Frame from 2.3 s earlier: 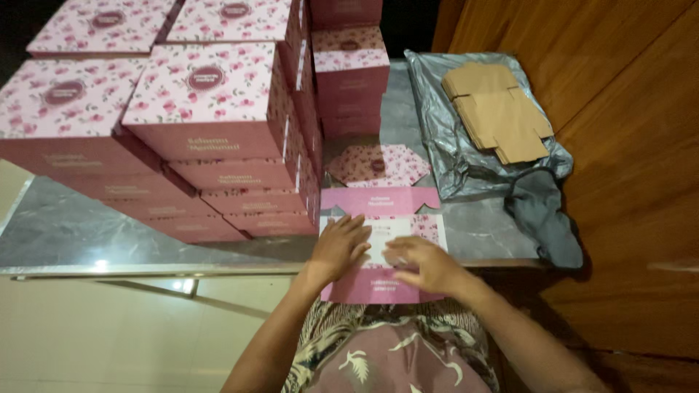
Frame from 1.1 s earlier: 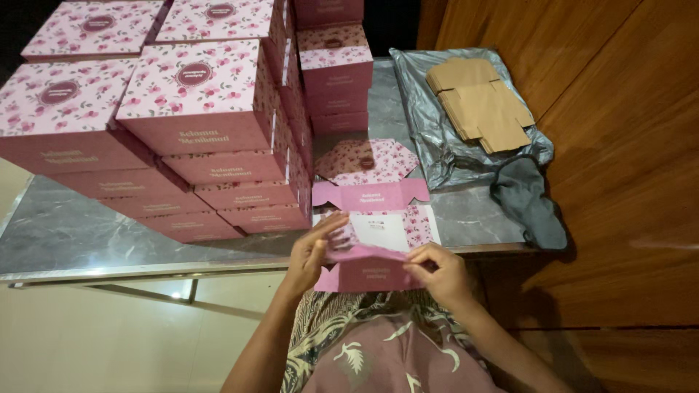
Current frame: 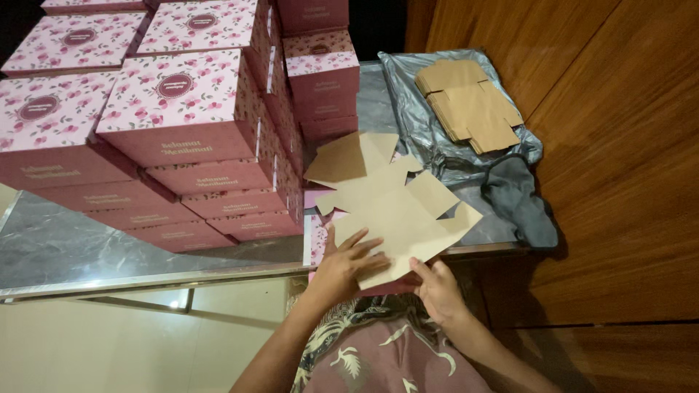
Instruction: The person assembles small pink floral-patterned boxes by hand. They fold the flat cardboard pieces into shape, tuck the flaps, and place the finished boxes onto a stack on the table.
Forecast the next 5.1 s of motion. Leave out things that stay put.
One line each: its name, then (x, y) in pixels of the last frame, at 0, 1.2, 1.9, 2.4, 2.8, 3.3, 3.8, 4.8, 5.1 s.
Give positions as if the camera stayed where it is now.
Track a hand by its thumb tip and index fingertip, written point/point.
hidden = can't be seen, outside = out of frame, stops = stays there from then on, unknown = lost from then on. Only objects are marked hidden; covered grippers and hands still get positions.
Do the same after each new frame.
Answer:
pink floral cardboard box: (388, 213) (373, 199) (374, 201) (387, 221) (388, 220) (388, 218) (387, 215) (381, 212) (387, 220)
left hand: (366, 281)/(389, 262) (379, 274)/(368, 232) (365, 269)/(359, 232) (354, 286)/(349, 256) (352, 273)/(309, 231) (388, 274)/(390, 234) (391, 283)/(391, 239) (351, 253)/(311, 207) (340, 258)/(310, 217)
right hand: (415, 261)/(408, 257) (372, 286)/(372, 244) (430, 243)/(452, 197) (446, 261)/(447, 214) (454, 251)/(450, 240) (440, 226)/(437, 215) (389, 257)/(381, 232) (436, 211)/(435, 187) (455, 255)/(460, 251)

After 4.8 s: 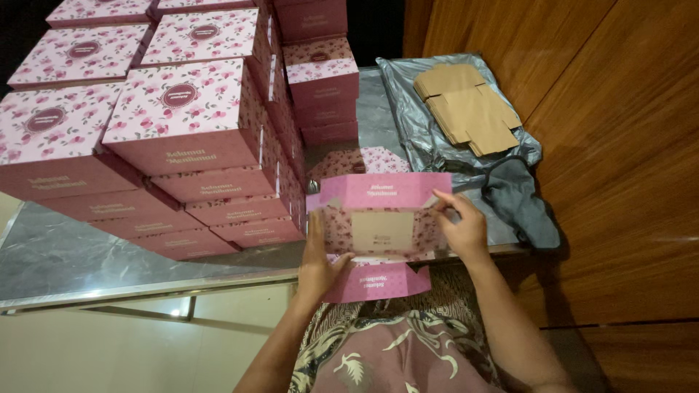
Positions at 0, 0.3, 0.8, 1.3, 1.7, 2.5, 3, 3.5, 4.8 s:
pink floral cardboard box: (382, 216) (388, 225) (396, 236) (389, 208) (369, 193) (366, 195) (367, 192) (383, 198) (384, 217)
left hand: (353, 258)/(314, 212) (342, 262)/(312, 222) (354, 278)/(357, 250) (341, 254)/(340, 239) (356, 246)/(341, 232) (341, 230)/(339, 226) (352, 236)/(347, 231) (351, 236)/(356, 225) (395, 221)/(379, 193)
right hand: (437, 215)/(436, 192) (457, 258)/(462, 255) (464, 211)/(473, 207) (440, 170)/(445, 167) (418, 153)/(415, 150) (372, 261)/(368, 228) (416, 225)/(424, 201) (485, 197)/(468, 185) (391, 247)/(385, 219)

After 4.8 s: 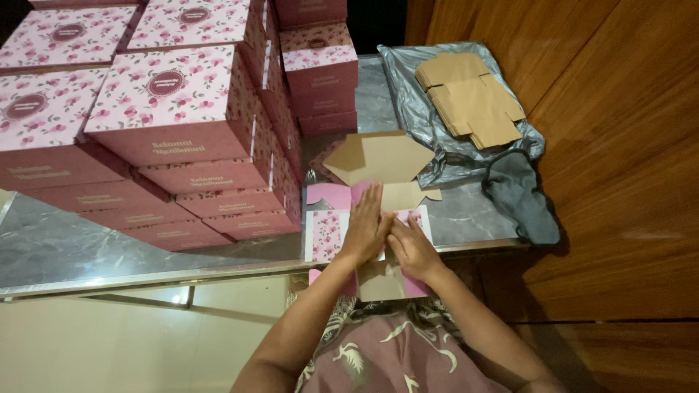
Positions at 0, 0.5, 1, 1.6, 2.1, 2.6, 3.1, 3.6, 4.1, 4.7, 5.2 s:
pink floral cardboard box: (382, 210) (383, 215) (385, 214) (379, 214) (384, 204) (382, 203) (398, 191) (397, 189) (396, 194) (387, 196) (384, 202)
left hand: (393, 214)/(377, 185) (379, 218)/(370, 192) (378, 220)/(360, 189) (379, 221)/(363, 190) (360, 192)/(360, 175) (361, 217)/(356, 186) (387, 202)/(384, 196) (391, 204)/(388, 201) (380, 212)/(381, 219) (402, 222)/(397, 217) (396, 197)/(395, 217)
right hand: (389, 240)/(383, 212) (404, 217)/(397, 203) (419, 181)/(436, 155) (391, 184)/(384, 168) (463, 216)/(464, 208) (372, 295)/(368, 274) (426, 236)/(430, 233) (425, 227)/(428, 224) (442, 217)/(458, 194) (453, 214)/(449, 208) (435, 234)/(435, 233)

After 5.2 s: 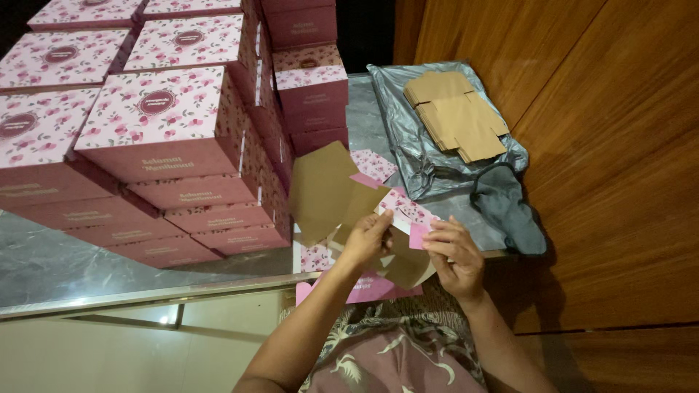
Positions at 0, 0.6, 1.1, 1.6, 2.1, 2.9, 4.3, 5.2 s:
pink floral cardboard box: (377, 216) (379, 215) (398, 192) (402, 205) (401, 200) (393, 195) (384, 202) (364, 194)
left hand: (389, 211)/(389, 231) (408, 216)/(413, 229) (405, 239)/(396, 233) (384, 230)/(383, 227) (395, 226)/(389, 219) (392, 233)/(394, 226) (379, 215)/(397, 220) (386, 227)/(400, 222)
right hand: (427, 246)/(427, 245) (424, 241)/(422, 225) (447, 218)/(449, 195) (435, 204)/(437, 189) (422, 211)/(430, 206) (404, 235)/(407, 219) (423, 209)/(417, 206) (404, 208)/(406, 201)

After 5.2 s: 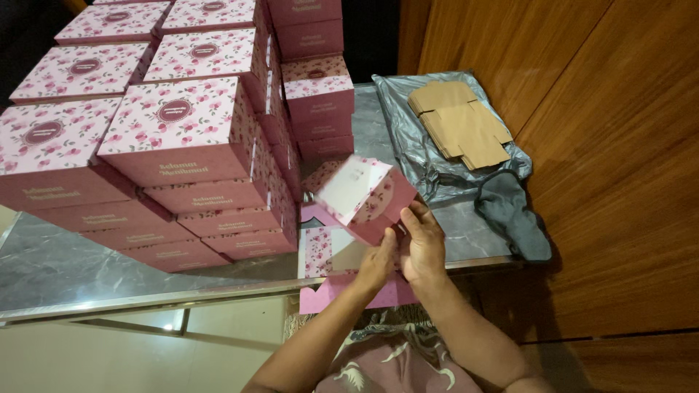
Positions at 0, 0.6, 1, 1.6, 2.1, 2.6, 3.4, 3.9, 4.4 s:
pink floral cardboard box: (368, 200) (410, 190) (365, 226) (378, 227) (377, 232) (376, 232) (377, 230) (376, 232) (370, 229)
left hand: (390, 232)/(403, 227) (375, 288)/(387, 280) (338, 245)/(309, 203) (349, 229)/(328, 203) (346, 226)/(346, 213) (343, 223)/(346, 215) (344, 223)/(347, 223) (349, 230)/(342, 215) (352, 249)/(330, 202)
right hand: (407, 213)/(410, 206) (401, 214)/(405, 203) (407, 247)/(401, 215) (453, 223)/(451, 209) (410, 242)/(420, 213) (409, 239)/(413, 214) (407, 237)/(412, 217) (411, 239)/(418, 209) (398, 273)/(409, 253)

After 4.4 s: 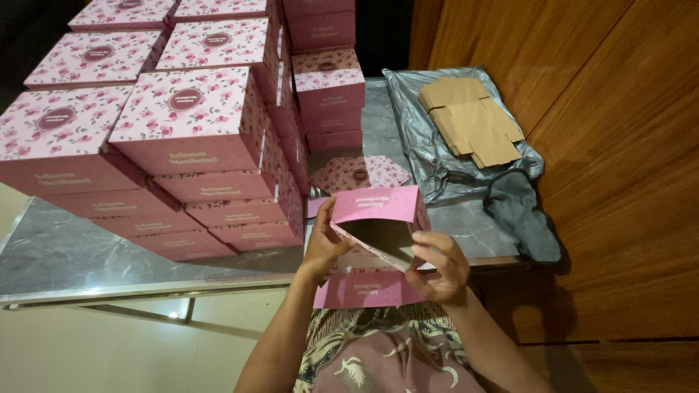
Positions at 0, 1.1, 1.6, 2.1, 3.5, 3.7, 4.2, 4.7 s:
pink floral cardboard box: (377, 224) (378, 219) (378, 219) (383, 220) (336, 50) (326, 48) stops
left hand: (358, 243)/(338, 195) (354, 222)/(342, 189) (355, 226)/(343, 187) (358, 222)/(347, 191) (319, 134)/(317, 125) (320, 126)/(319, 116) (318, 98)/(317, 84) (328, 102)/(320, 89)
right hand: (404, 268)/(416, 249) (412, 232)/(416, 204) (413, 230)/(415, 204) (419, 223)/(417, 210) (381, 44)/(376, 61) (374, 54)/(367, 56) (368, 94)/(365, 81) (361, 115)/(369, 85)

